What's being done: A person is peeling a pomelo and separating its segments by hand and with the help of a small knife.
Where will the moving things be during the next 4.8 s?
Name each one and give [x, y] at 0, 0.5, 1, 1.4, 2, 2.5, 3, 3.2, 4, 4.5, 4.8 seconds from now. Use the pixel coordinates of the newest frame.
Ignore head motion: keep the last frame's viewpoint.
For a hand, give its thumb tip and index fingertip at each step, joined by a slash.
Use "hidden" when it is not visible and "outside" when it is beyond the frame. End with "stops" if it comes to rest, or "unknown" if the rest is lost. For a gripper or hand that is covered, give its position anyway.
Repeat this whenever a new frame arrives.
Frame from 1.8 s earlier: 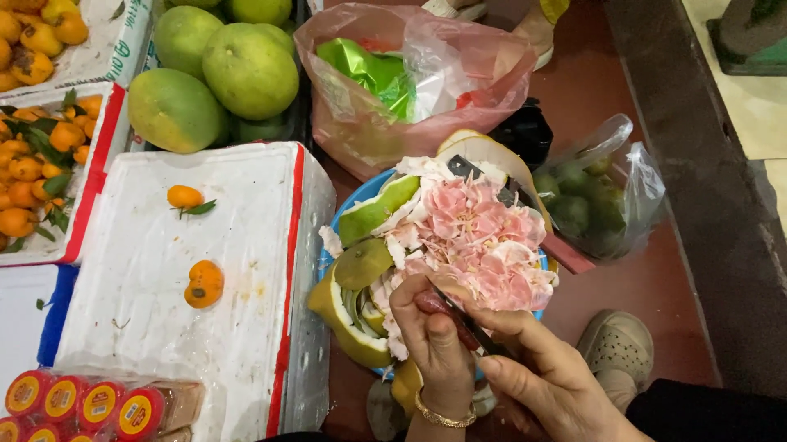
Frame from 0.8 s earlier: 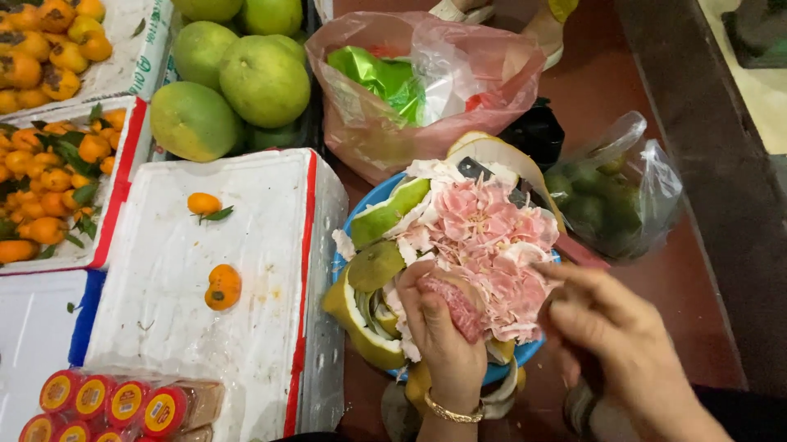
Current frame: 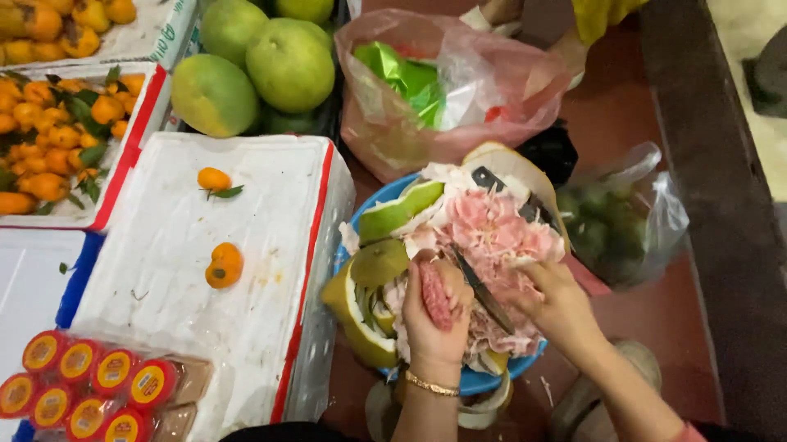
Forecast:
pink pomelo segment: [435, 293] [431, 291] [446, 284] [479, 291] outside outside outside outside outside hidden hidden
left hand: [413, 262]/[436, 267] [411, 266]/[428, 255] [414, 261]/[439, 242] [440, 281]/[454, 229] [607, 281]/[595, 226] outside outside outside outside outside outside
right hand: [501, 297]/[510, 269] [500, 308]/[493, 300] [454, 311]/[461, 257] [488, 307]/[489, 268] outside outside outside outside outside outside outside

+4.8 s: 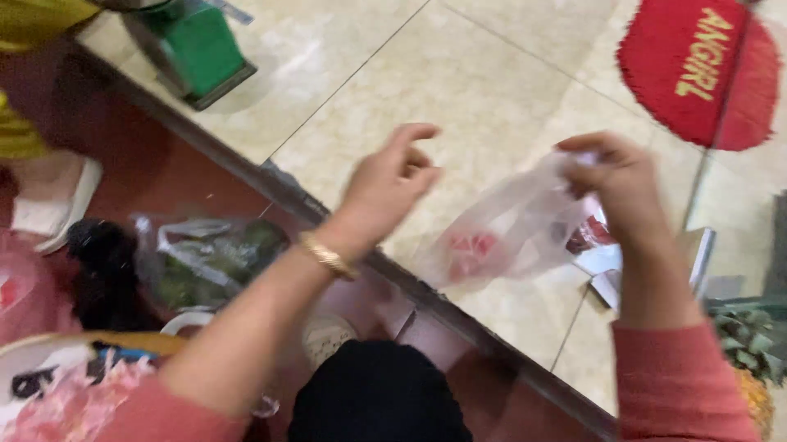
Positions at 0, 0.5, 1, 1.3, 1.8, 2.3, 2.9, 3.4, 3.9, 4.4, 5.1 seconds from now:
left hand: [438, 174]/[435, 129] outside outside outside outside outside outside outside outside outside outside

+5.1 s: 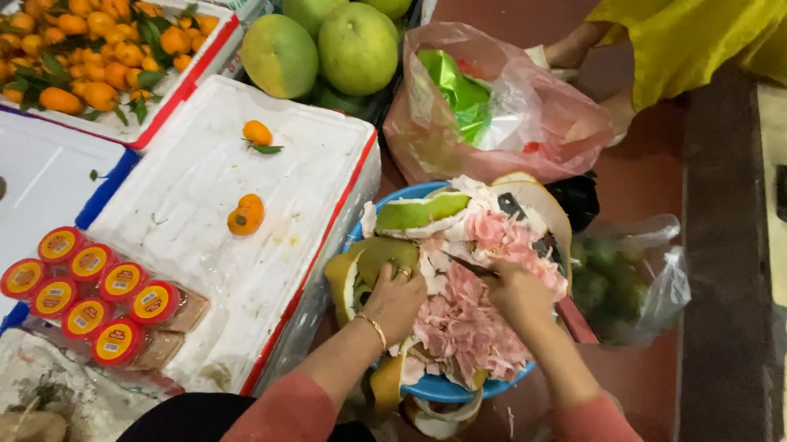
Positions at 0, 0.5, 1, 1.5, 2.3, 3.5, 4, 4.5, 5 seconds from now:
small pointed knife: [477, 268] [503, 301] [543, 301] [527, 334] [531, 345] [489, 333] [590, 369] [602, 361] [551, 342]
heap of pink pomelo membranes: [482, 292] [479, 291] [475, 295] [481, 291] [481, 286] [457, 274] [470, 270] [455, 262] [471, 284]
left hand: [414, 308]/[420, 288] [425, 243]/[452, 225] [441, 269]/[442, 264] [456, 269]/[473, 273] [469, 318]/[474, 322] [446, 288]/[443, 291] [488, 326]/[491, 312] [466, 317]/[461, 305] [452, 264]/[457, 230]
right hand: [487, 294]/[485, 273] [513, 317]/[512, 304] [542, 319]/[544, 307] [526, 350]/[524, 338] [518, 354]/[522, 345] [476, 347]/[487, 338] [600, 394]/[604, 394] [607, 391]/[608, 380] [542, 366]/[549, 352]

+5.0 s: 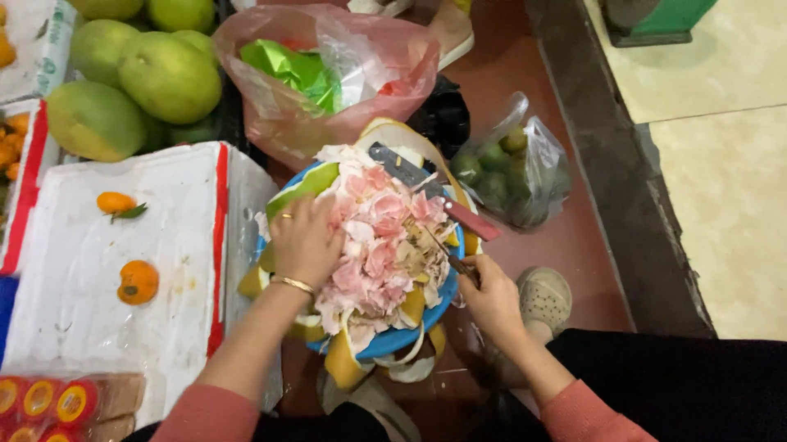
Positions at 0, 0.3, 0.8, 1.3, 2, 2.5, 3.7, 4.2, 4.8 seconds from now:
small pointed knife: [450, 255] [415, 249] [420, 269] stops
large knife with red handle: [434, 192] [434, 192] [419, 176] [429, 198] [362, 235] [163, 328] hidden hidden hidden
heap of pink pomelo membranes: [373, 239] [354, 236] stops
left hand: [343, 231]/[334, 199] [308, 255]/[298, 220] [295, 251]/[281, 216] [288, 230]/[271, 195] outside outside unknown
right hand: [459, 279]/[463, 263] [431, 261]/[442, 250] [425, 185]/[424, 181] [468, 245]/[462, 212] [406, 272]/[413, 272] [217, 338]/[202, 320] outside outside outside

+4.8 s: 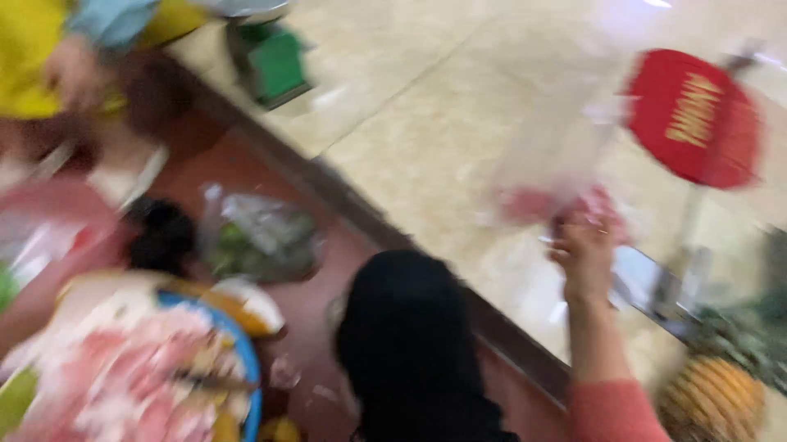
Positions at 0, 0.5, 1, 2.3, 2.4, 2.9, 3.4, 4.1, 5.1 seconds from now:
long yellow strip of pomelo peel: [154, 285] [154, 285] [154, 285] [154, 285] [154, 285] [154, 285] [154, 285] [152, 279] [104, 364]
curled yellow pomelo peel: outside outside outside outside outside [55, 422] [37, 427] stops
left hand: [81, 289]/[49, 270] outside outside outside outside outside outside outside/[84, 432] outside
right hand: [570, 229]/[603, 205] [322, 329]/[315, 317] [283, 398]/[279, 373] outside outside outside [110, 441]/[74, 397] [207, 315]/[209, 295] [119, 306]/[143, 257]

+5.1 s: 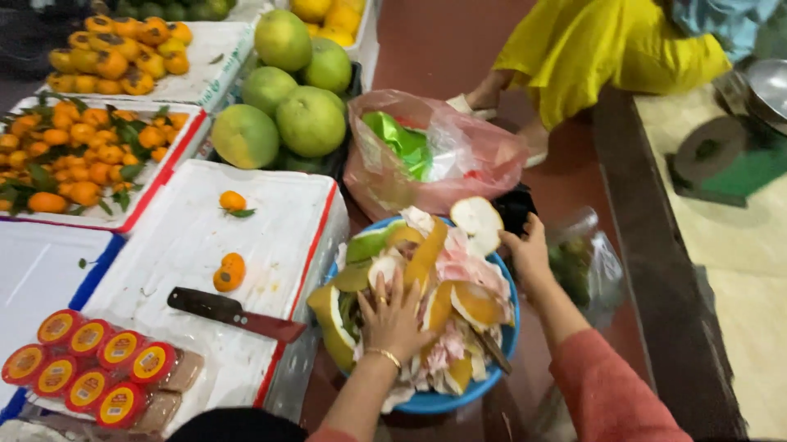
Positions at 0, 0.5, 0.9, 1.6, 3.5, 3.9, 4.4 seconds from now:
small pointed knife: [489, 346] hidden hidden [496, 353] [283, 256] stops
long yellow strip of pomelo peel: [430, 246] [422, 288] [400, 278] [430, 263] stops
left hand: [439, 331]/[418, 282] [436, 337]/[400, 265] [432, 337]/[397, 273] [432, 346]/[396, 275] outside/[472, 398] [483, 424]/[485, 352] [507, 291]/[514, 285]
right hand: [500, 232]/[526, 216] [406, 228]/[409, 223] [403, 257]/[405, 263] [498, 364]/[506, 318] [330, 241]/[330, 240] [594, 144]/[585, 140] [649, 243]/[672, 250]

